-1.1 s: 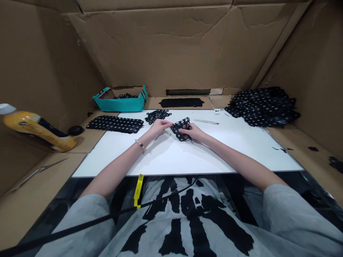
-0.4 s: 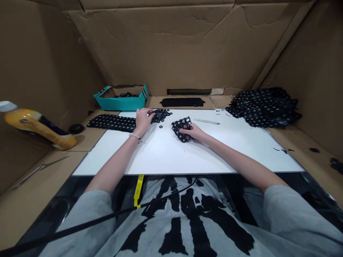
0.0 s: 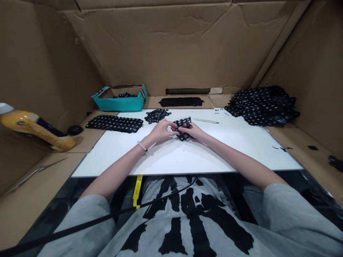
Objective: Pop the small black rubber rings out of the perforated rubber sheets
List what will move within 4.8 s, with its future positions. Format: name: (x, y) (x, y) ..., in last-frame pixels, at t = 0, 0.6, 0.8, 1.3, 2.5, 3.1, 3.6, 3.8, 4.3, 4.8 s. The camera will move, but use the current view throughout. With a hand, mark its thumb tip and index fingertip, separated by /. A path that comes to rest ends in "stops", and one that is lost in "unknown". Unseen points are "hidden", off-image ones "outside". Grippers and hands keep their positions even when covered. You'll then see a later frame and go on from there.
folded black perforated rubber sheet: (182, 128) (181, 128) (181, 128) (181, 128) (182, 125) stops
left hand: (179, 133)/(178, 130) (156, 110)/(157, 115) (152, 114)/(153, 117) (171, 123)/(171, 123) (176, 123)/(174, 126) (157, 115)/(158, 114) (179, 129)/(177, 128) (180, 131)/(179, 128) (180, 128)/(179, 127) (162, 113)/(164, 114)
right hand: (177, 130)/(178, 130) (177, 133)/(182, 133) (177, 134)/(181, 133) (176, 132)/(180, 132) (176, 130)/(181, 129) (176, 130)/(186, 129) (177, 127)/(180, 130) stops

